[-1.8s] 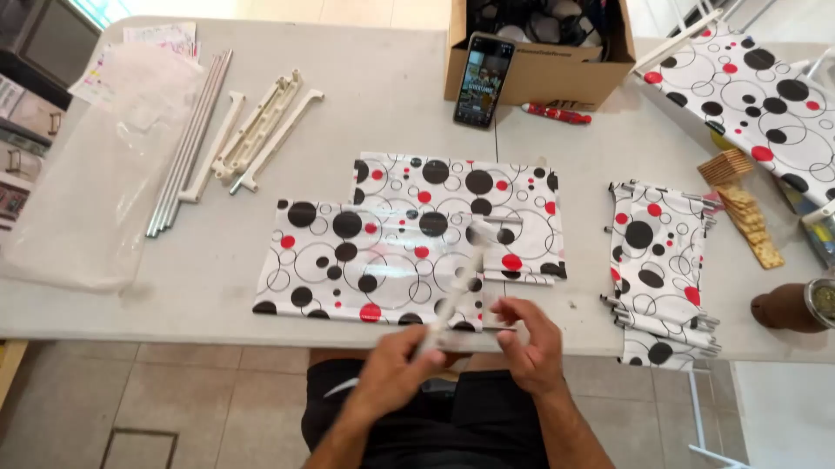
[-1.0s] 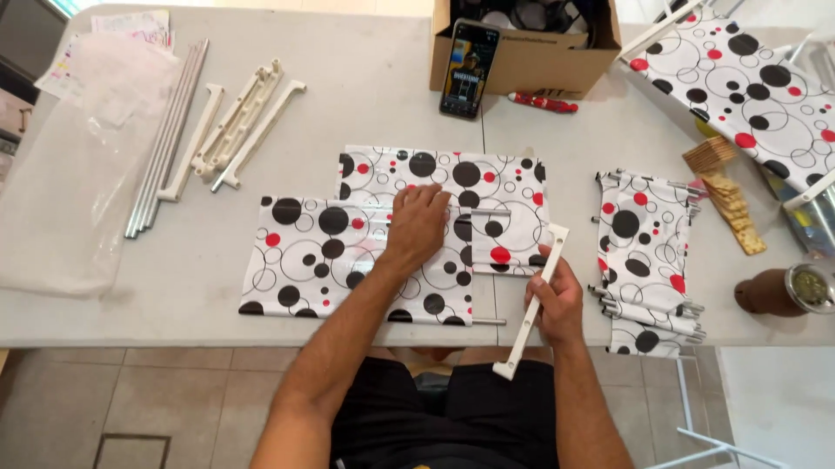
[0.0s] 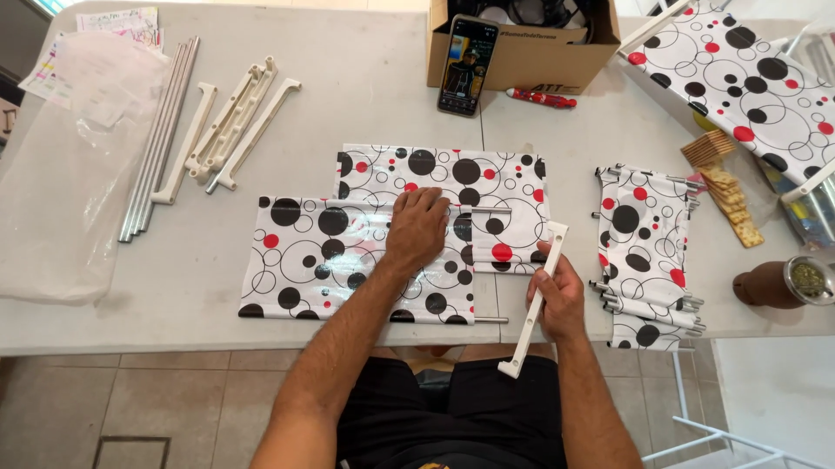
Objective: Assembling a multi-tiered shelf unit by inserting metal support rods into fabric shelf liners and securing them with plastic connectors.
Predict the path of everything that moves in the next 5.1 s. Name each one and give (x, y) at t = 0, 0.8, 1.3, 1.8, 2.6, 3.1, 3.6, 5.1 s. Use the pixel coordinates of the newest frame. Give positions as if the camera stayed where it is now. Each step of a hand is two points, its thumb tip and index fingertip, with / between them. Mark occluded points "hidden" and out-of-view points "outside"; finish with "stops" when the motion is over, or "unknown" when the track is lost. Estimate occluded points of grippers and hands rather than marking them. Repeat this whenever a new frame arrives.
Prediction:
right hand: (540, 272)/(541, 245) (541, 271)/(541, 244) (541, 272)/(541, 244) (539, 272)/(540, 245) (541, 270)/(542, 242) (542, 270)/(542, 242) (542, 271)/(543, 243) (541, 255)/(548, 225)

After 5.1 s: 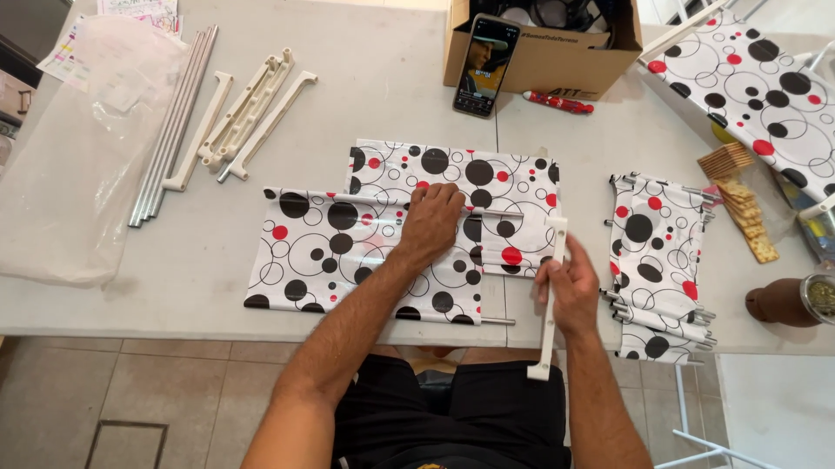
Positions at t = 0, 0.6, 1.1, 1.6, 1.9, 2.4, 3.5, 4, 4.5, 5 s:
white plastic connector bar: (552, 298) (541, 264) (543, 264) (538, 263) (530, 259) (504, 257) (512, 252) (513, 256) (518, 253) (524, 262)
polka-dot fabric shelf liner with metal rods: (367, 257) (373, 248) (371, 250) (371, 252) (368, 251) (366, 216) (356, 247) (355, 251) (363, 249) (371, 249)
left hand: (456, 205)/(460, 203) (457, 192)/(466, 197) (451, 193)/(466, 197) (447, 194)/(466, 196) (444, 191)/(463, 193) (489, 276)/(483, 277) (497, 300)/(502, 297) (506, 309)/(505, 310) (506, 313)/(506, 314) (495, 319)/(497, 322)
right hand: (554, 260)/(561, 231) (543, 220)/(544, 191) (536, 222)/(543, 189) (532, 221)/(540, 187) (524, 215)/(533, 181) (505, 251)/(537, 210) (520, 283)/(524, 259) (518, 291)/(518, 257) (517, 291)/(525, 259) (510, 296)/(513, 274)

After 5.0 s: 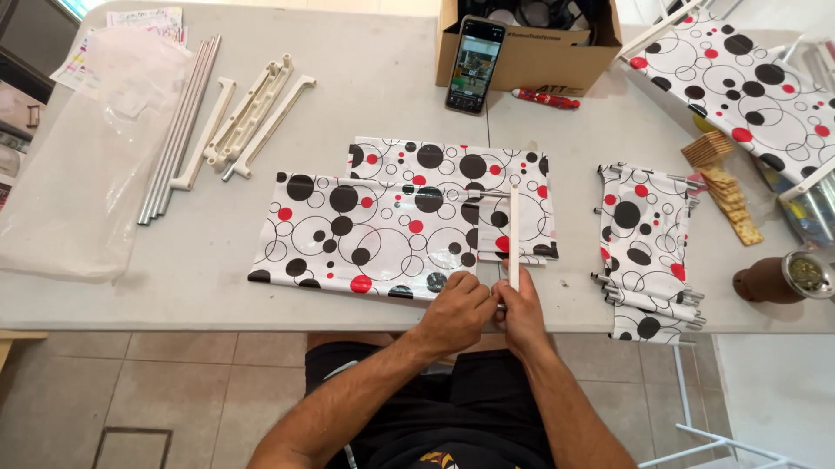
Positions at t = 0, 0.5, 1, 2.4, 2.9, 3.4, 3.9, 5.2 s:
white plastic connector bar: (514, 248) (530, 259) (445, 268) (310, 245) (310, 245) (310, 245) (314, 245) (310, 258)
white plastic connector bar: (271, 125) (271, 125) (271, 125) (271, 125) (279, 123) (488, 291) (582, 320) (480, 354)
polka-dot fabric shelf liner with metal rods: (368, 238) (352, 213) (486, 151) (437, 237) (437, 237) (437, 237) (442, 245) (436, 242)
left hand: (487, 301)/(489, 303) (421, 308)/(416, 289) (394, 253)/(379, 251) (309, 153)/(321, 142) (249, 153)/(243, 147) (435, 331)/(445, 331) (340, 236)/(318, 237) (317, 194)/(313, 176)
right hand: (502, 281)/(505, 260) (501, 312)/(508, 277) (518, 247)/(537, 251) (426, 328)/(416, 319) (445, 328)/(438, 316) (473, 301)/(467, 285) (578, 315)/(568, 304) (460, 349)/(462, 343)

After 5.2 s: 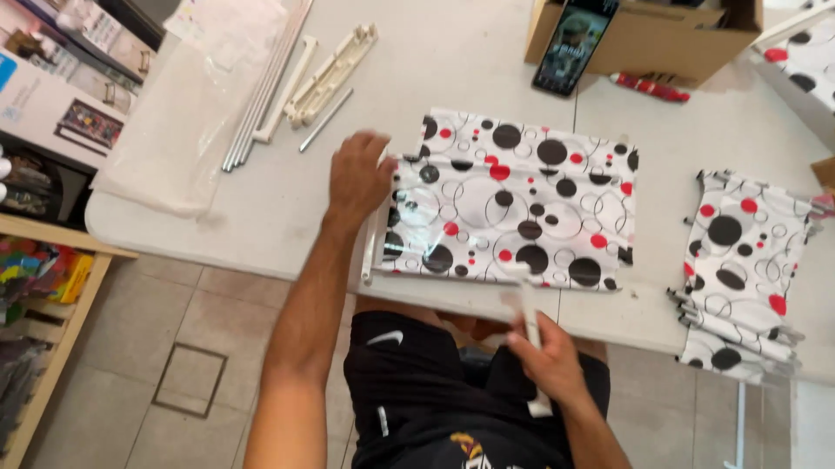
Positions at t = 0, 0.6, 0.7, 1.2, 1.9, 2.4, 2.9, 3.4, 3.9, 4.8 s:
white plastic connector bar: (376, 221) (376, 220) (373, 220) (372, 215) (341, 199) (347, 198) (351, 190) (346, 195) (346, 185) (325, 178)
white plastic connector bar: (534, 345) (493, 303) (491, 305) (477, 309) (640, 262) (632, 243) (619, 240) (614, 234) (595, 227) (588, 242)
polka-dot fabric shelf liner with metal rods: (504, 224) (504, 217) (501, 218) (495, 223) (453, 223) (458, 220) (462, 215) (460, 217) (457, 207) (440, 204)
left hand: (391, 159)/(389, 140) (401, 153)/(404, 158) (401, 152)/(402, 157) (401, 152)/(402, 157) (553, 192)/(556, 182) (577, 171)/(564, 175) (581, 164)/(568, 171) (575, 158)/(575, 171) (577, 172)/(577, 173) (559, 285)/(558, 287)
right hand: (512, 337)/(515, 331) (481, 298)/(484, 266) (477, 299)/(481, 268) (461, 300)/(466, 267) (651, 233)/(652, 207) (647, 189)/(648, 166) (622, 182)/(617, 159) (617, 179)/(623, 156) (602, 207)/(634, 170) (580, 280)/(594, 263)

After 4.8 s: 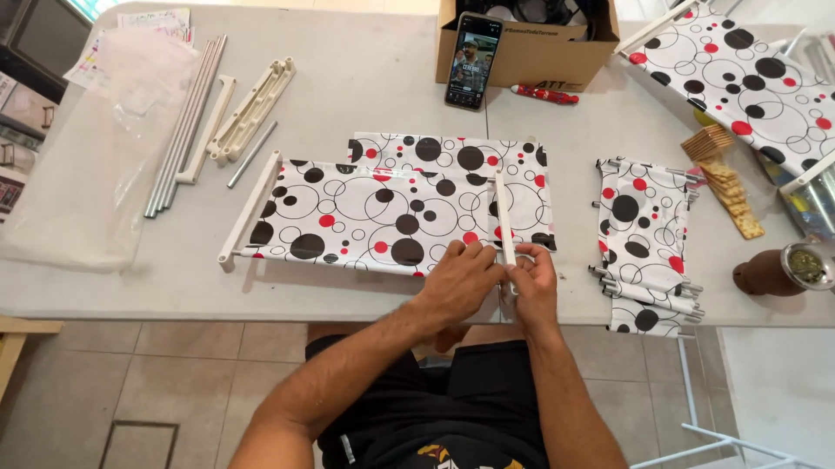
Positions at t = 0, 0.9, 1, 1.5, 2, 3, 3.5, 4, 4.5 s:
white plastic connector bar: (250, 208) (248, 226) (250, 222) (255, 226) (284, 248) (261, 292) (272, 288) (285, 261) (295, 214)
white plastic connector bar: (505, 232) (510, 220) (511, 218) (512, 216) (540, 242) (618, 277) (618, 272) (595, 260) (584, 215)
polka-dot fabric shelf liner with metal rods: (370, 219) (380, 219) (381, 217) (385, 220) (414, 243) (437, 287) (443, 277) (440, 258) (441, 223)
left hand: (489, 276)/(489, 278) (506, 265)/(502, 267) (505, 264)/(503, 265) (505, 265)/(508, 268) (355, 246)/(337, 228) (199, 223)/(244, 197) (215, 202)/(243, 223) (242, 213)/(269, 216) (296, 246)/(313, 264)
right hand: (508, 268)/(517, 251) (517, 250)/(532, 247) (516, 250)/(532, 248) (517, 249)/(535, 246) (534, 282)/(550, 238) (692, 229)/(658, 206) (699, 235)/(666, 226) (656, 234)/(630, 215) (578, 253)/(559, 263)

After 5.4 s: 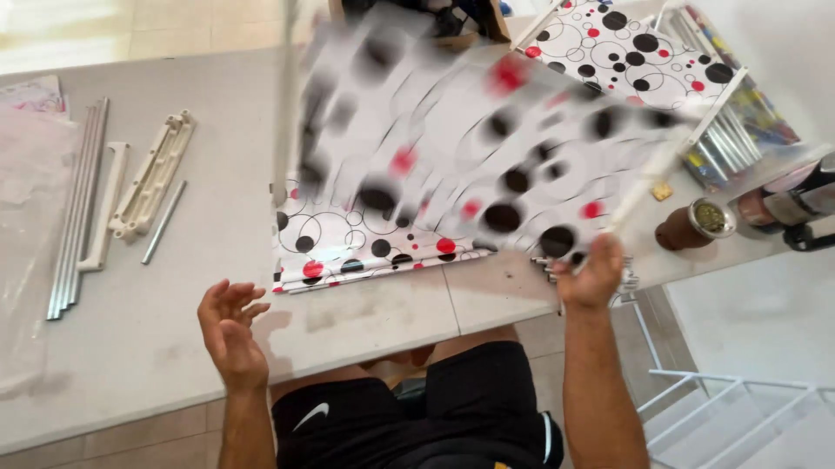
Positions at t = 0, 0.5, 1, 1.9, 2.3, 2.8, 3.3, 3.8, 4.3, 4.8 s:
white plastic connector bar: (283, 102) (430, 61) (565, 23) (565, 23) (565, 23) (565, 23) (565, 23) hidden hidden hidden
white plastic connector bar: (646, 182) (792, 50) (759, 102) stops
polka-dot fabric shelf liner with metal rods: (470, 146) (710, 11) (659, 58) stops
steel thermos with black handle: (791, 199) (791, 199) (791, 199) outside outside outside outside outside stops
left hand: (224, 325)/(226, 284) (310, 311)/(306, 296) (315, 316)/(312, 303) (317, 308)/(311, 301) (317, 311)/(310, 304) stops
right hand: (603, 232)/(592, 238) (768, 51)/(767, 59) (683, 127)/(735, 107) outside outside outside outside outside stops

